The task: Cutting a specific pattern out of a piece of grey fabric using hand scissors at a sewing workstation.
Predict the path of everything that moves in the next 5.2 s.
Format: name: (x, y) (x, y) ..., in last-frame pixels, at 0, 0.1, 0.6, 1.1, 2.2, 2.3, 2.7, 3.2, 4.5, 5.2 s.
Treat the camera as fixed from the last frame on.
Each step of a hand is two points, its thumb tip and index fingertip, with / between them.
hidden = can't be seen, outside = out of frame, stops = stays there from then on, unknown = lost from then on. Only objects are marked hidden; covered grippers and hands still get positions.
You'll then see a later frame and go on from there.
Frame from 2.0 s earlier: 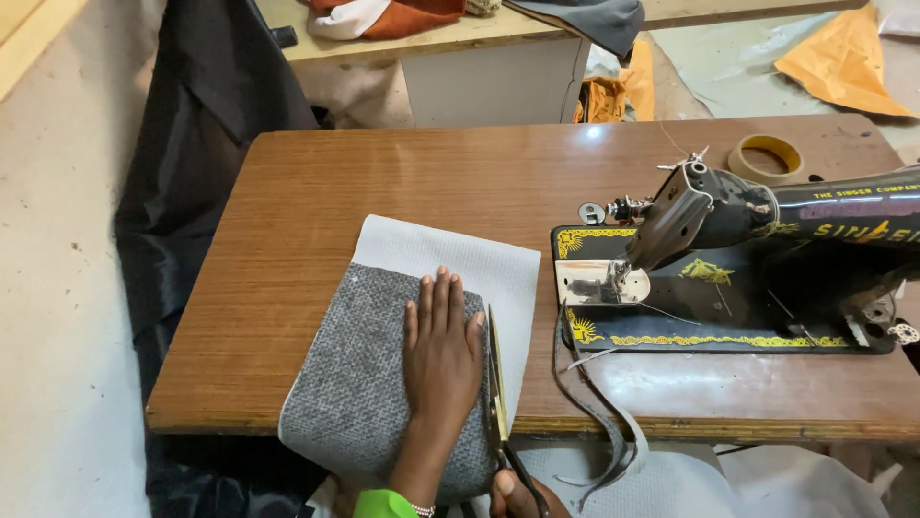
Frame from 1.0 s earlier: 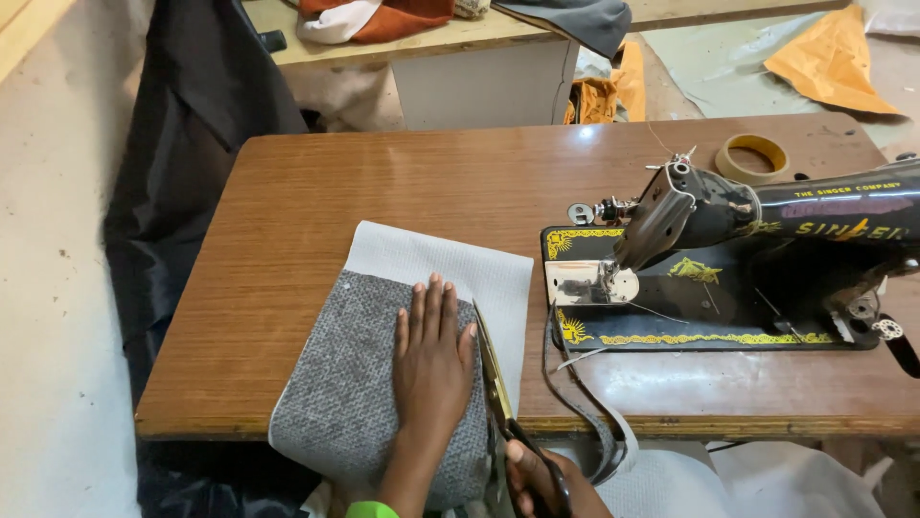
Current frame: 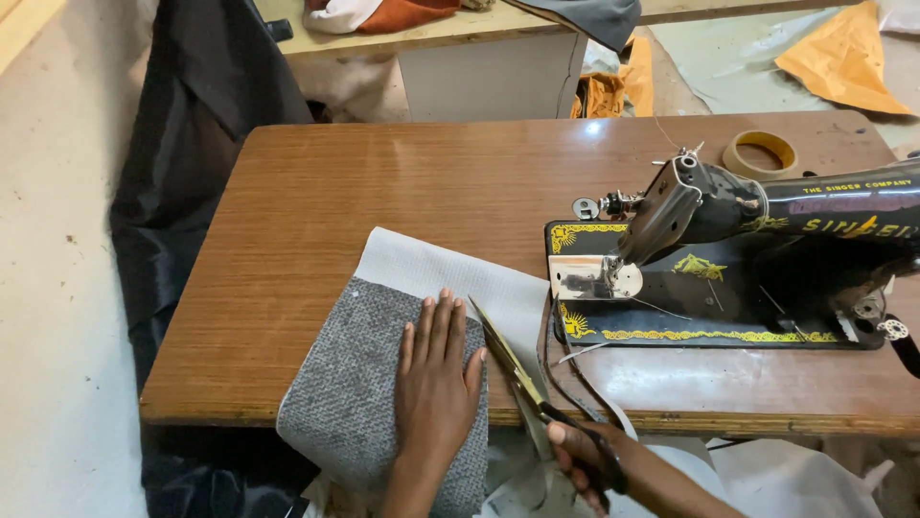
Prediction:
tailor's scissors with black handles: (539, 400) (552, 392) (558, 371) (543, 356) (519, 324) (523, 327) (524, 327) (523, 326) (472, 315) (454, 306)
left hand: (484, 349)/(460, 299) (483, 348)/(458, 299) (481, 350)/(457, 324) (479, 347)/(455, 322) (476, 346)/(453, 319) (477, 346)/(454, 320) (428, 329)/(416, 305) (414, 316)/(397, 303) (415, 317)/(365, 295) (412, 319)/(362, 297)
right hand: (550, 426)/(565, 468) (569, 421)/(588, 459) (583, 387)/(612, 421) (561, 368)/(606, 391) (536, 349)/(582, 352) (536, 352)/(582, 355) (539, 355)/(579, 361) (543, 362)/(582, 358) (499, 354)/(534, 348) (486, 329)/(517, 328)

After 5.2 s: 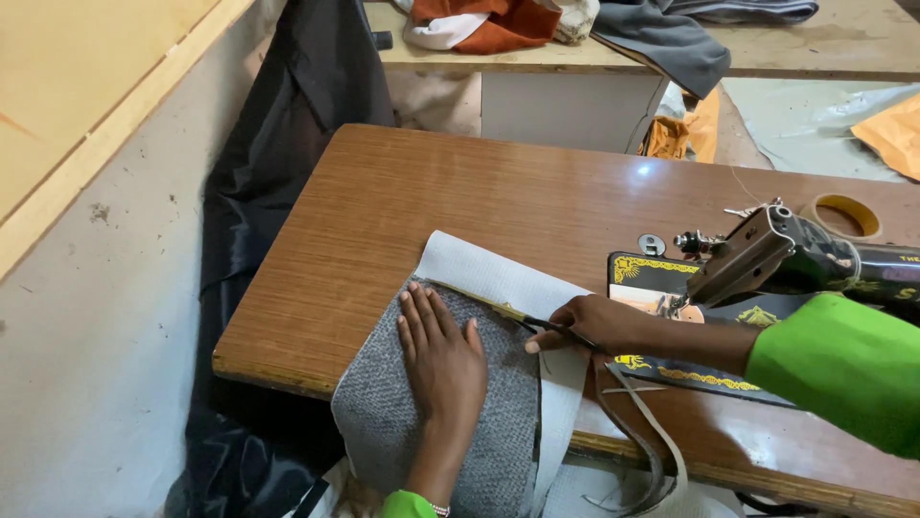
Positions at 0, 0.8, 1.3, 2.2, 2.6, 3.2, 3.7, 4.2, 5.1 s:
tailor's scissors with black handles: (517, 315) (497, 305) (518, 313) (832, 375) stops
dark grey woven fabric pattern piece: (434, 403) (434, 403) (437, 389) (384, 377) (380, 377) (383, 377) (383, 377) (394, 366) (484, 378)
light grey fabric offcut: (540, 292) (540, 292) (540, 292) (540, 292) (540, 292) (542, 301) (486, 386) hidden hidden
thin grey fabric strips: (650, 435) (650, 435) (650, 435) (650, 435) (624, 399) (575, 281) (540, 432) hidden hidden
left hand: (473, 321)/(430, 292) (473, 320)/(428, 292) (473, 321)/(429, 292) (394, 307)/(350, 284) (393, 306)/(347, 286) (395, 304)/(353, 289) (396, 306)/(350, 285) (407, 301)/(366, 278) (419, 352)/(392, 315)
right hand: (541, 344)/(570, 348) (499, 335)/(554, 325) (530, 361)/(575, 362) (732, 426)/(745, 383) (612, 442)/(607, 417) (576, 315)/(582, 269) (553, 441)/(523, 426) unknown

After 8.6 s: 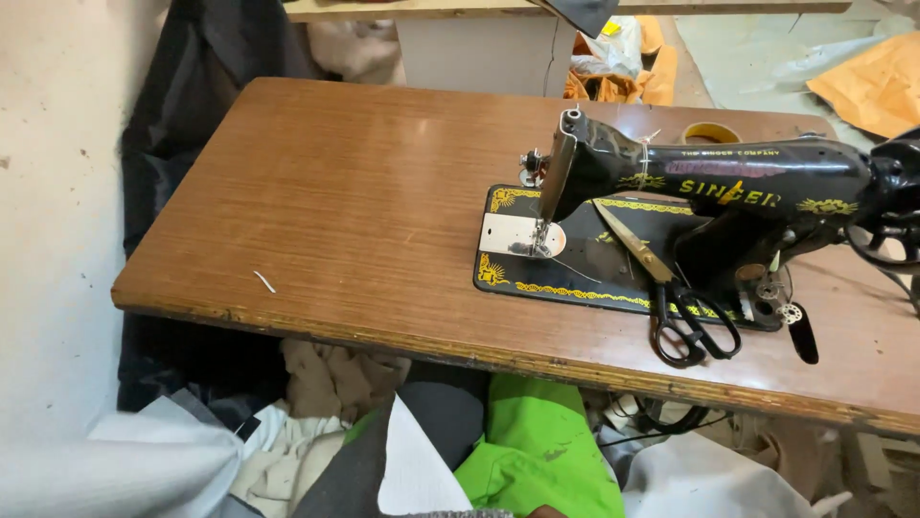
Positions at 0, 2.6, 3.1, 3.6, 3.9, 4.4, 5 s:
dark grey woven fabric pattern piece: hidden hidden (302, 352) (430, 425) (437, 437) (431, 430) (377, 433)
large light grey fabric sheet: hidden (344, 250) (247, 103) (299, 212) (300, 215) (312, 237) (323, 238)

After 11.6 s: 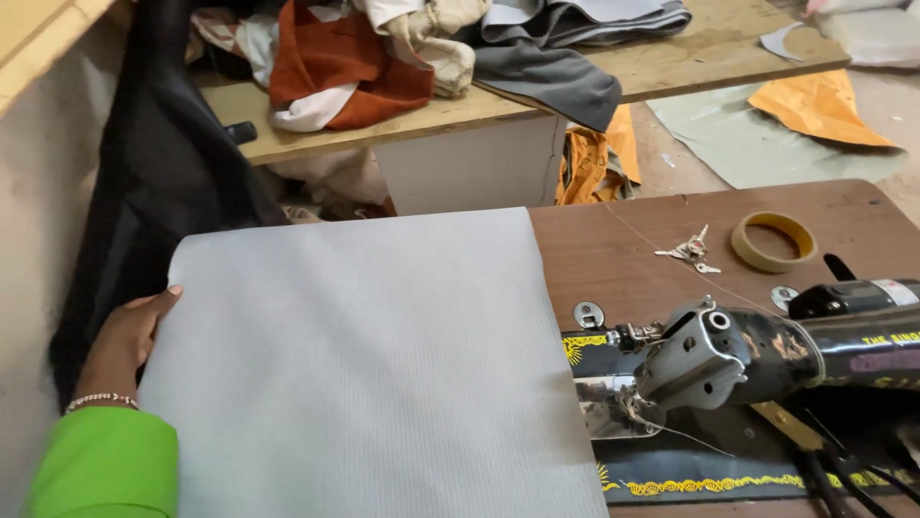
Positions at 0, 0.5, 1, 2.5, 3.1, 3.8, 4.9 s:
large light grey fabric sheet: (367, 381) (375, 411) (366, 451) (353, 378) (341, 433) (354, 483) (353, 490)
left hand: (180, 289)/(173, 295) outside outside outside outside outside outside

